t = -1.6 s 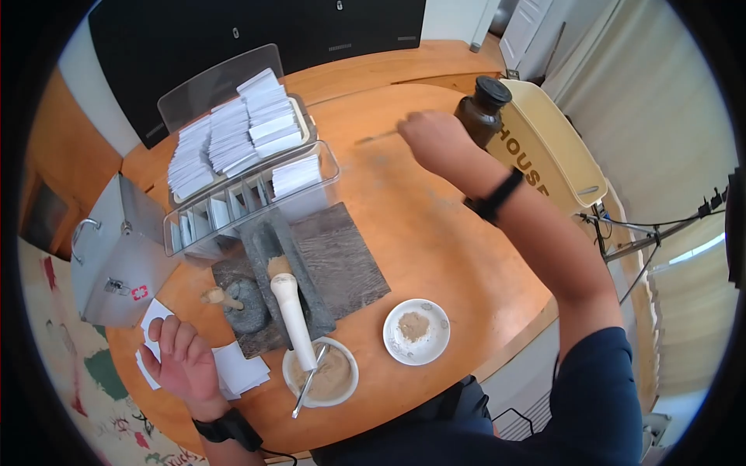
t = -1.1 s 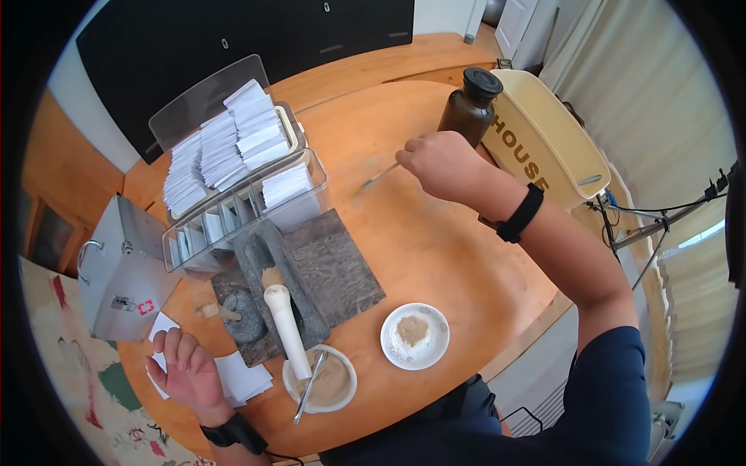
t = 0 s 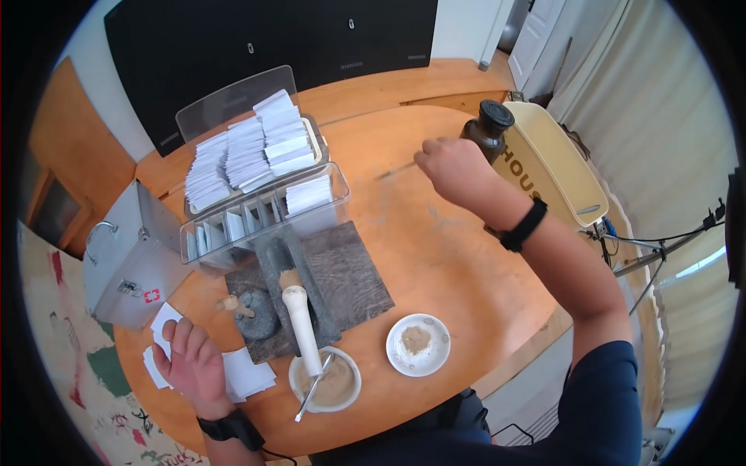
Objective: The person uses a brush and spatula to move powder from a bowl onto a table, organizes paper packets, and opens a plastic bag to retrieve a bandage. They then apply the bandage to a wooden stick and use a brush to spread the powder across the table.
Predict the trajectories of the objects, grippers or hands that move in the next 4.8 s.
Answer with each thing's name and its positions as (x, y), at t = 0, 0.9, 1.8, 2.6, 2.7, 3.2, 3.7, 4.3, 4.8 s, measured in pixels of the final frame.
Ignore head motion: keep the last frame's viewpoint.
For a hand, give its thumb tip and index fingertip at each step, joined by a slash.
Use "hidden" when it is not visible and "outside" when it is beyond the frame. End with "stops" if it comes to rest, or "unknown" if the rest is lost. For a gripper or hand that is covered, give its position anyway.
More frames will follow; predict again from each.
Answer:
small wooden-handled brush: (403, 168) (422, 158) (378, 159) (419, 196) (419, 166) (391, 169) (397, 207) (482, 238) (493, 239)
left hand: (153, 344)/(166, 341) (155, 346)/(169, 342) (160, 343)/(174, 339) (162, 344)/(176, 340) (163, 342)/(179, 339) (164, 341)/(179, 338) (161, 347)/(175, 343) (165, 350)/(179, 342) (172, 347)/(187, 343)
right hand: (430, 168)/(430, 170) (445, 168)/(444, 167) (410, 159)/(404, 159) (447, 188)/(443, 188) (446, 173)/(442, 172) (415, 167)/(415, 168) (430, 206)/(425, 205) (493, 255)/(496, 253) (500, 248)/(497, 248)

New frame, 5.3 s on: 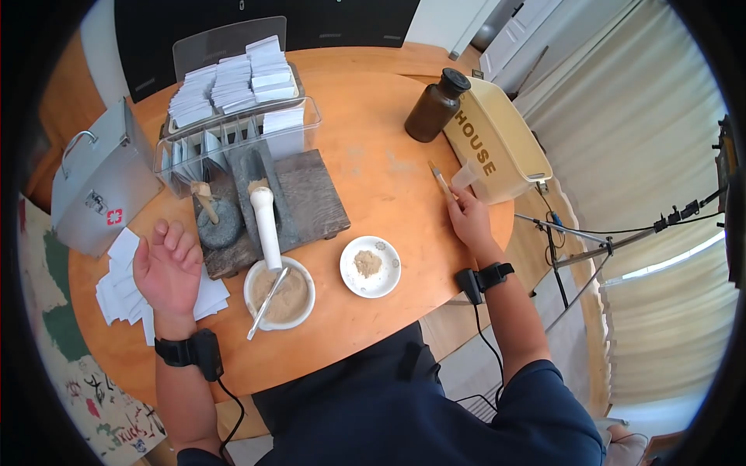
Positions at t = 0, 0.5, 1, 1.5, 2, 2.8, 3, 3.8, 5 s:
small wooden-handled brush: (444, 185) (439, 185) (430, 197) (437, 179) (436, 196) (436, 171) (426, 188) (410, 145) (359, 132)
right hand: (450, 200)/(451, 192) (446, 201)/(447, 190) (444, 208)/(440, 198) (446, 194)/(441, 188) (448, 207)/(445, 205) (448, 182)/(444, 180) (446, 197)/(440, 193) (438, 156)/(431, 153) (392, 132)/(378, 128)

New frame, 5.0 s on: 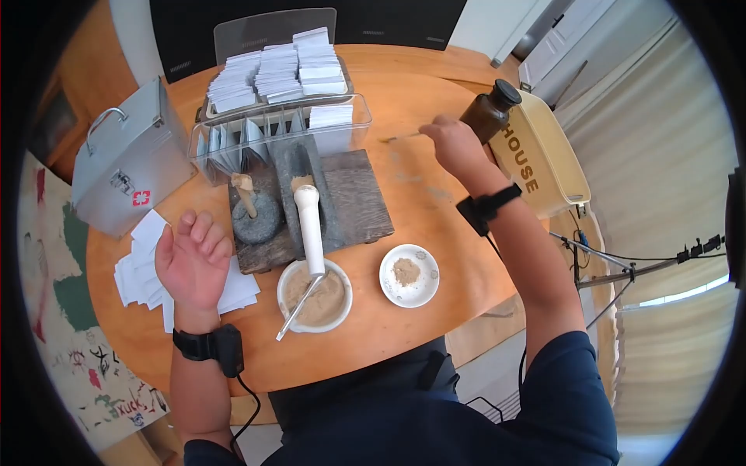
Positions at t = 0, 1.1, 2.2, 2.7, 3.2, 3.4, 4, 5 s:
small wooden-handled brush: (408, 136) (404, 163) (445, 225) (471, 264) (468, 230) (435, 230) (421, 220) (423, 197)
right hand: (442, 140)/(428, 134) (436, 169)/(421, 163) (465, 235)/(460, 229) (488, 262)/(485, 258) (489, 236)/(484, 233) (464, 235)/(457, 232) (449, 227)/(444, 223) (437, 208)/(437, 205)

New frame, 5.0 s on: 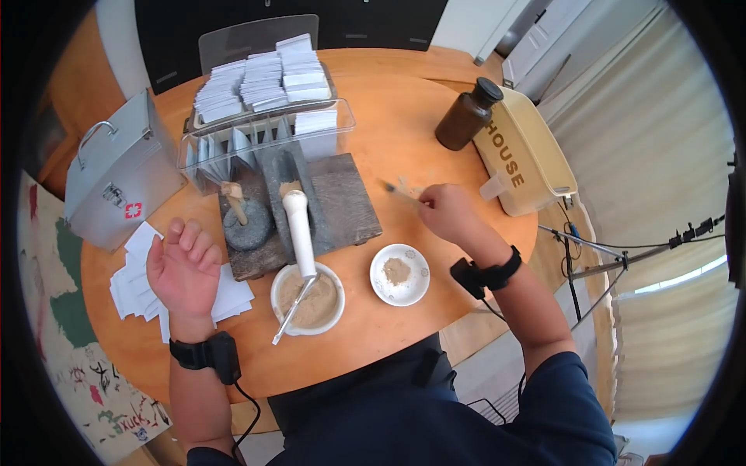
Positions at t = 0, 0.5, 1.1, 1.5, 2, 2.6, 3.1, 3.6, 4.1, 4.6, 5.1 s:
small wooden-handled brush: (409, 197) (425, 171) (423, 159) (431, 156) (438, 165) (460, 184) (471, 212) (456, 218) (457, 222) (471, 225) (461, 212)
right hand: (424, 206)/(424, 204) (443, 178)/(441, 178) (447, 160)/(443, 162) (454, 163)/(453, 166) (465, 176)/(461, 176) (474, 196)/(472, 200) (493, 219)/(491, 222) (478, 219)/(472, 221) (483, 230)/(478, 228) (480, 237)/(476, 235) (472, 229)/(469, 228)

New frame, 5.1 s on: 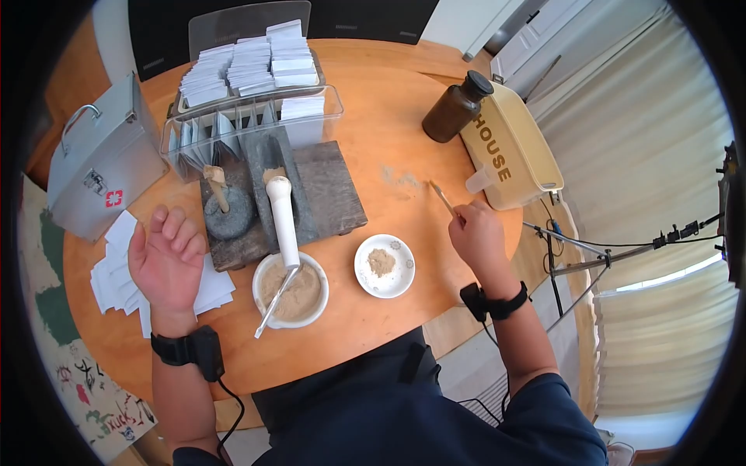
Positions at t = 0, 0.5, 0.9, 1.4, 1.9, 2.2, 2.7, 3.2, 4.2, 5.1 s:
small wooden-handled brush: (448, 204) (437, 196) (435, 183) (428, 173) (433, 163) (429, 178) (424, 169) (432, 167) (442, 201) hidden
right hand: (458, 221)/(456, 220) (451, 212)/(449, 212) (455, 194)/(449, 190) (451, 183)/(447, 183) (456, 178)/(450, 176) (456, 186)/(448, 182) (451, 179)/(443, 176) (460, 182)/(452, 178) (463, 211)/(458, 211) unknown

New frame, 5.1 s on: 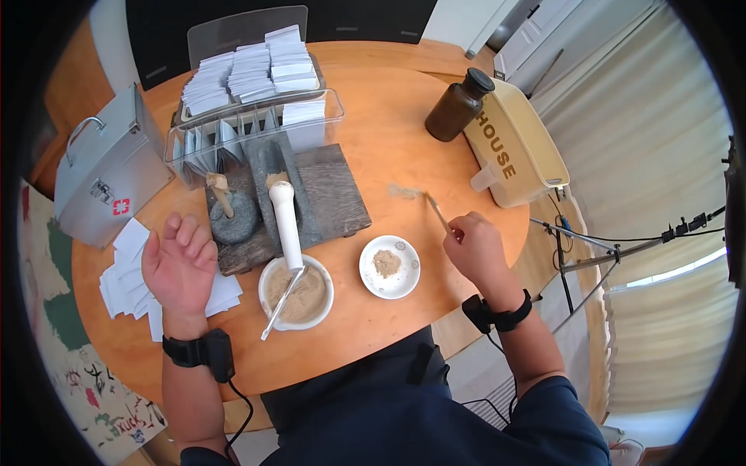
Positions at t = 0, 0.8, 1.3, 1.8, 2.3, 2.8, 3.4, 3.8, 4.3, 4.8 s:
small wooden-handled brush: hidden (413, 215) (427, 232) (418, 247) stops
brown glass bottle with stopper: (457, 107) (457, 107) (457, 107) (457, 107) (457, 108) (427, 89) (375, 68) stops
small clear plastic measuring cup: (484, 178) (484, 178) (484, 178) (484, 178) (484, 178) (484, 178) (484, 178) (484, 178) (483, 179) (390, 115)

